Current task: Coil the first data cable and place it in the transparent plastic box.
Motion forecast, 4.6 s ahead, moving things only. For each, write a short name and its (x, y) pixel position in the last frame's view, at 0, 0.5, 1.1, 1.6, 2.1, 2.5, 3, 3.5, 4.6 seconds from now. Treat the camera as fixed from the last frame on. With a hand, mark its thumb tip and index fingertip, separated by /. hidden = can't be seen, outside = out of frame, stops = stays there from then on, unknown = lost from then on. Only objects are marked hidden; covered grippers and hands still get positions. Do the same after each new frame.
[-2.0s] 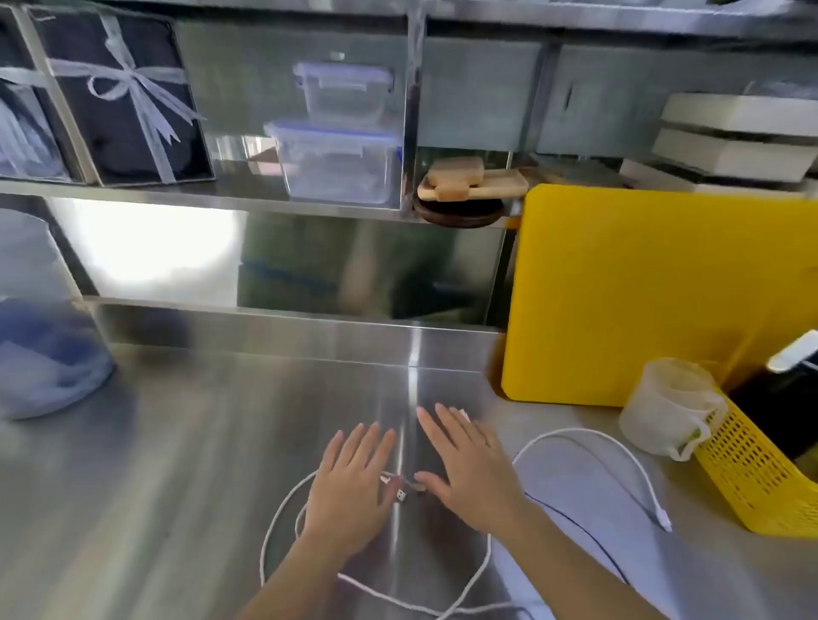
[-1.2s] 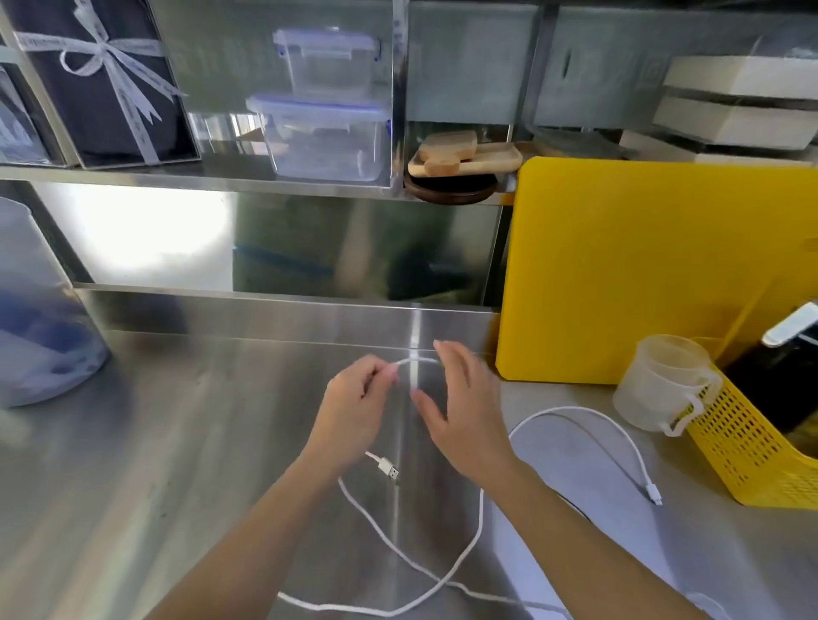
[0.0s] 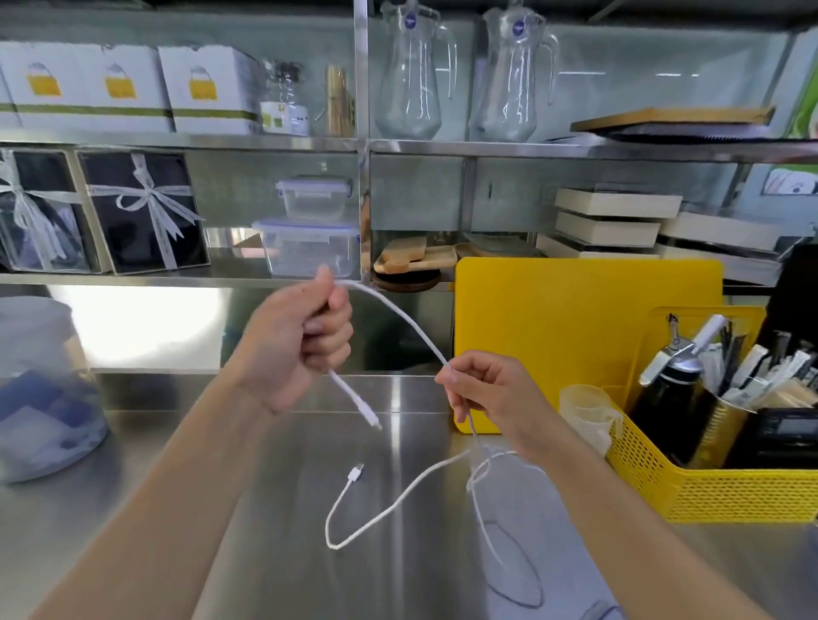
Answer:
white data cable with slim plugs: (432, 348) (437, 333) (428, 440) (429, 423) (428, 429) (367, 418) (403, 409) (437, 378) (465, 364)
white data cable with wide USB plug: (422, 477) (422, 477) (441, 515) (459, 508) (470, 500) (517, 426) (502, 504) (481, 518) (481, 518)
left hand: (330, 264)/(332, 307) (292, 251)/(325, 247) (431, 411)/(418, 446) (413, 404)/(392, 428) (422, 414)/(412, 438) (280, 401)/(287, 418) (331, 327)/(333, 347) (337, 280)/(350, 286) (400, 364)/(405, 380)
right hand: (439, 374)/(438, 385) (459, 367)/(460, 376) (422, 444)/(420, 448) (486, 406)/(495, 413) (445, 433)/(441, 436) (554, 394)/(554, 406) (520, 486)/(527, 458) (445, 393)/(441, 391) (483, 378)/(507, 336)

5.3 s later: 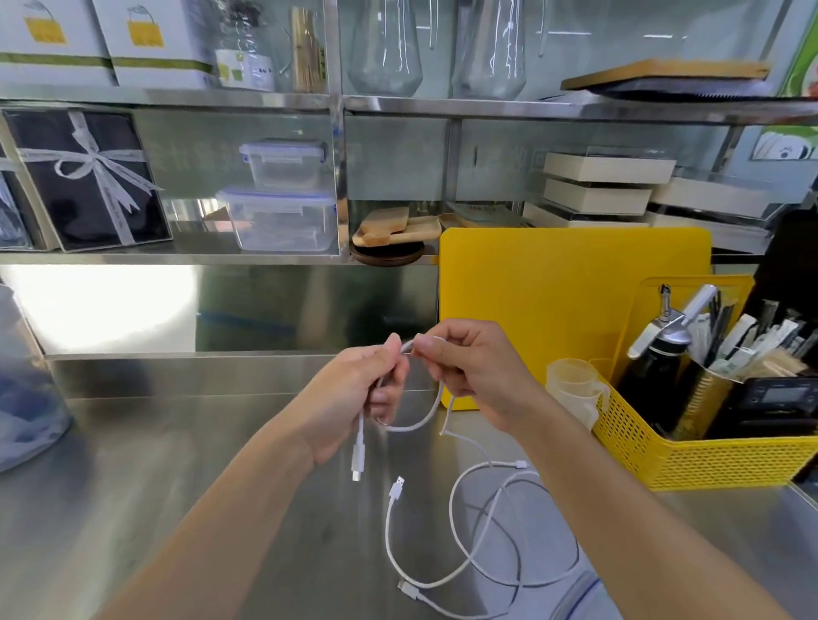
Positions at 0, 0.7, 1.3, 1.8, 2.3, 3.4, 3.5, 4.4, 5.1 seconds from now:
white data cable with slim plugs: (419, 415) (359, 321) (376, 375) (407, 413) (370, 385) (389, 459) (378, 459) (376, 409) (406, 432)
left hand: (404, 334)/(398, 381) (288, 282)/(292, 303) (354, 321)/(367, 355) (401, 360)/(410, 403) (345, 334)/(351, 358) (409, 412)/(391, 455) (404, 410)/(374, 449) (361, 358)/(358, 379) (387, 384)/(370, 410)
right hand: (413, 339)/(414, 355) (435, 390)/(443, 388) (394, 391)/(395, 401) (407, 359)/(428, 364) (461, 377)/(468, 379) (411, 423)/(417, 424) (407, 416)/(398, 417) (433, 438)/(448, 454) (412, 418)/(426, 413)

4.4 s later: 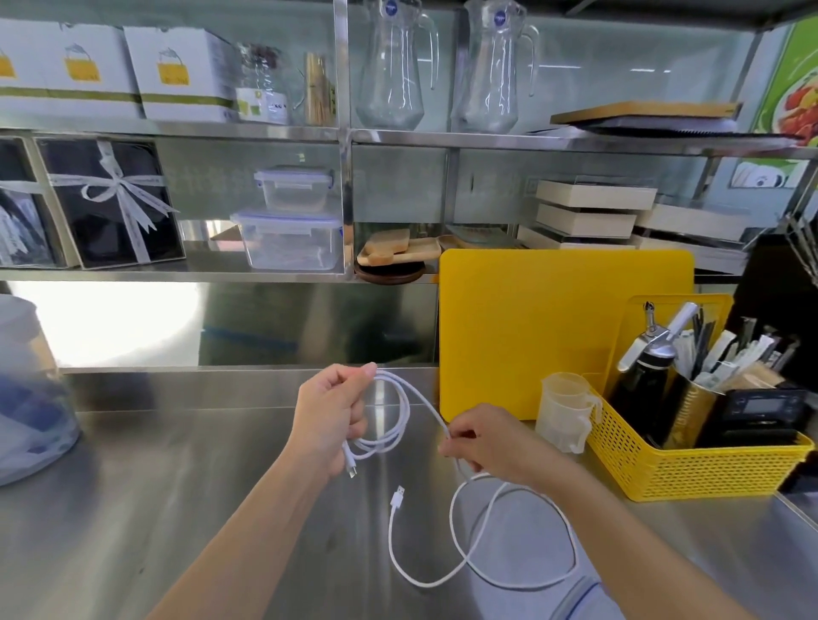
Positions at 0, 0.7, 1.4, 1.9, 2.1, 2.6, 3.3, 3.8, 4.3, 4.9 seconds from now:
white data cable with slim plugs: (383, 413) (411, 434) (380, 406) (430, 423) (448, 452) (454, 468) (425, 463) (428, 450) (436, 491) (449, 519)
left hand: (370, 366)/(368, 385) (394, 390)/(379, 413) (364, 360)/(348, 373) (425, 376)/(423, 390) (418, 420)/(428, 437) (431, 443)/(449, 459) (402, 437)/(387, 420) (399, 440)/(419, 441) (411, 466)/(426, 476) (451, 477)/(443, 488)
right hand: (436, 441)/(450, 457) (416, 422)/(430, 417) (433, 431)/(431, 443) (443, 388)/(423, 390) (444, 411)/(429, 425) (442, 421)/(437, 428) (426, 427)/(415, 418) (453, 459)/(442, 457) (447, 455)/(462, 409) (449, 491)/(436, 473)

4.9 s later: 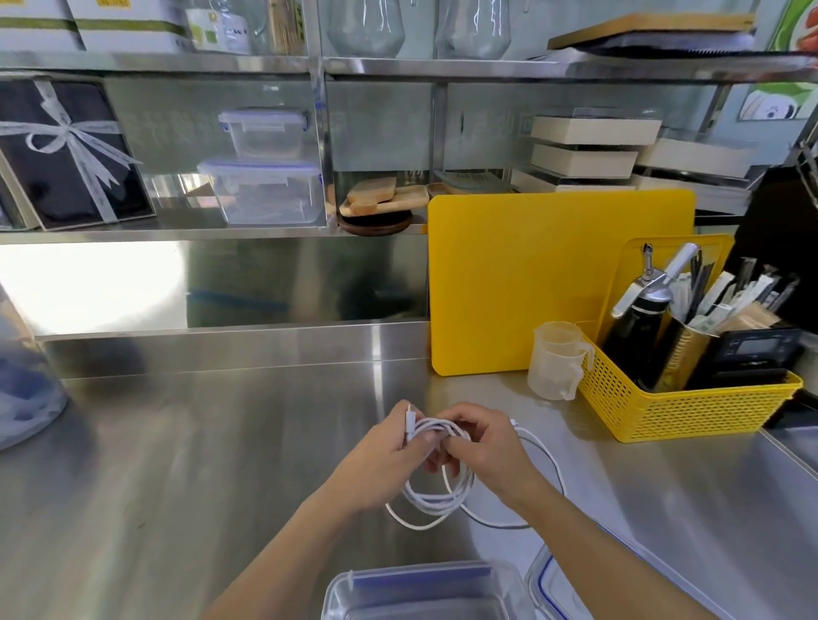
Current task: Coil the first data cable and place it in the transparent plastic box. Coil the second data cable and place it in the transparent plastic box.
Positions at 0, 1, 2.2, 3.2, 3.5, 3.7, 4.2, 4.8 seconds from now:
white data cable with slim plugs: (437, 468) (423, 472) (419, 542) outside outside stops
white data cable with wide USB plug: (492, 511) (492, 511) (492, 511) (492, 511) (492, 511) (492, 511) (477, 471) (441, 438)
left hand: (439, 427)/(431, 438) (425, 421)/(428, 452) (401, 526)/(396, 510) outside/(366, 613) (380, 596)/(370, 575) (399, 493)/(392, 479) (402, 540)/(411, 516) (374, 413)/(369, 436)
right hand: (437, 441)/(424, 424) (428, 424)/(436, 433) (430, 513)/(439, 506) outside/(399, 604) (395, 615)/(401, 584) (409, 522)/(414, 503) (450, 537)/(441, 530) (447, 395)/(461, 399)

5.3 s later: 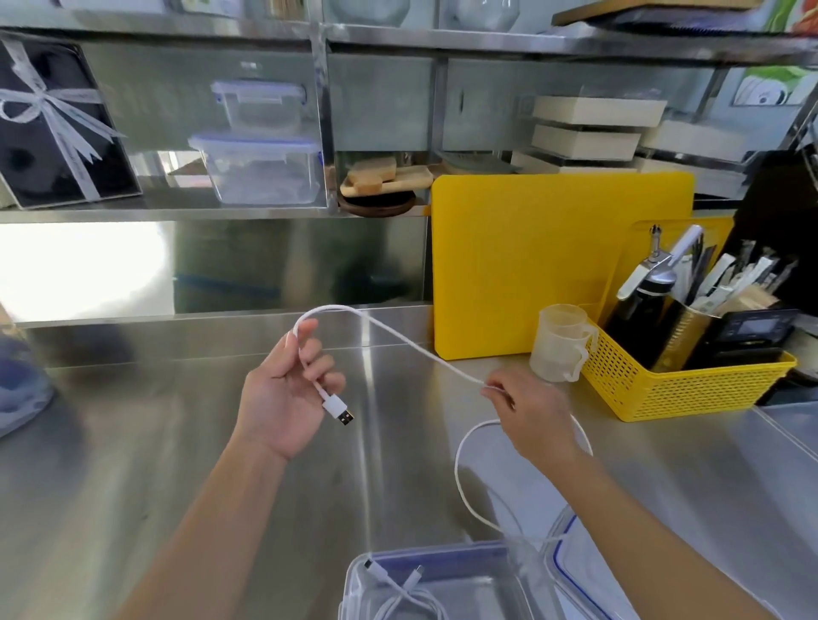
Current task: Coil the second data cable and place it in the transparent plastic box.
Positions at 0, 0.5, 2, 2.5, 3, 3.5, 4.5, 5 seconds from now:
white data cable with wide USB plug: (479, 390) (465, 478) (396, 244) (375, 290) (426, 349) (434, 325) (393, 385) (416, 393)
left hand: (304, 332)/(316, 325) (396, 390)/(421, 411) (313, 227)/(323, 229) (344, 244)/(364, 252) (432, 305)/(432, 332) (412, 283)/(412, 312) (394, 315)/(401, 349) (414, 344)/(412, 373)
right hand: (488, 379)/(492, 389) (416, 406)/(419, 411) (476, 302)/(486, 295) (437, 328)/(439, 334) (424, 301)/(431, 312) (467, 289)/(467, 268) (413, 381)/(409, 386) (438, 343)/(431, 360)

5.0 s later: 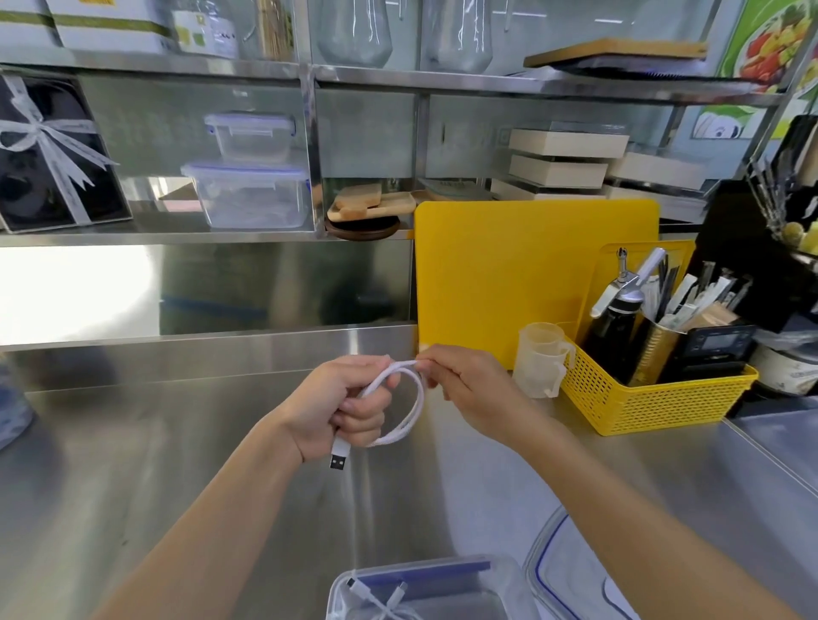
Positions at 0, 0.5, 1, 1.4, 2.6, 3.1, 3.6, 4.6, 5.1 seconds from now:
white data cable with wide USB plug: (390, 403) (402, 391) (386, 387) (400, 399) (388, 377) (430, 407) (430, 436) (405, 428) (408, 435)
left hand: (394, 360)/(391, 387) (389, 339)/(393, 361) (368, 347)/(376, 352) (388, 359)/(396, 363) (356, 347)/(364, 345) (402, 393)/(414, 407) (410, 428)/(421, 441) (378, 436)/(400, 426) (397, 453)/(398, 451)
right hand: (417, 359)/(410, 376) (416, 356)/(401, 363) (440, 386)/(440, 392) (440, 319)/(435, 325) (432, 394)/(419, 410) (451, 371)/(440, 393) (439, 395)/(431, 418) (431, 441)/(417, 431) (426, 429)/(432, 395)

